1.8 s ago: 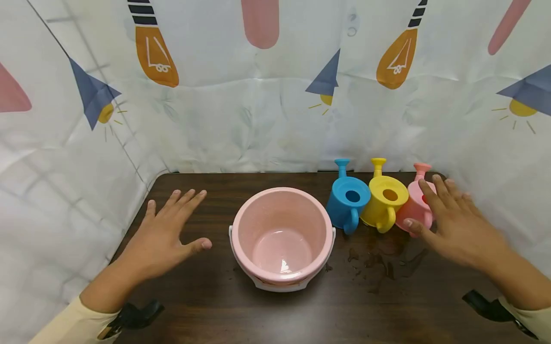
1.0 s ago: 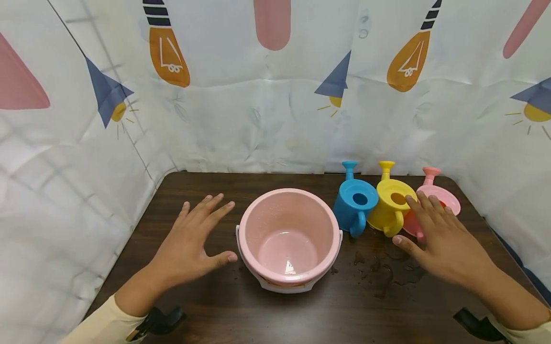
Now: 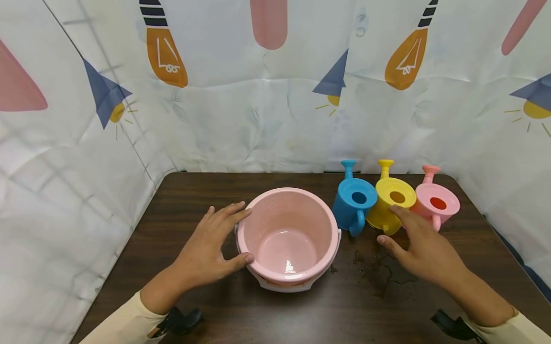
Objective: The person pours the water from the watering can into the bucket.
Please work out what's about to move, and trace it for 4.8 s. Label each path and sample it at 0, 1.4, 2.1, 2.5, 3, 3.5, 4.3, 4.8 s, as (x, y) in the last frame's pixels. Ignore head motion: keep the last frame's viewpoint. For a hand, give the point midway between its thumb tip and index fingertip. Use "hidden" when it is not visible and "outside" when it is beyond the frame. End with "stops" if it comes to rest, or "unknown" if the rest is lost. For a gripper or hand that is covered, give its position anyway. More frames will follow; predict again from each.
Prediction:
blue watering can: (354, 204) (354, 204) (354, 204) (354, 204) (355, 205) (356, 206) (361, 203) (367, 203)
right hand: (379, 224) (355, 223) (351, 227) (351, 229) (359, 228) (368, 226) (383, 223) (394, 218)

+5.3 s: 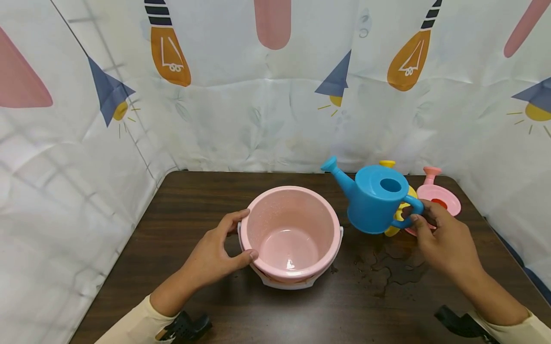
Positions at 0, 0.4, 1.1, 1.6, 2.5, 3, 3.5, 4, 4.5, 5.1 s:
blue watering can: (376, 200) (378, 199) (377, 200) (375, 202) (366, 204) (362, 204) (359, 202) (357, 201) stops
right hand: (411, 212) (416, 208) (419, 207) (418, 203) (408, 197) (400, 193) (393, 187) (391, 183) (387, 183) (380, 182)

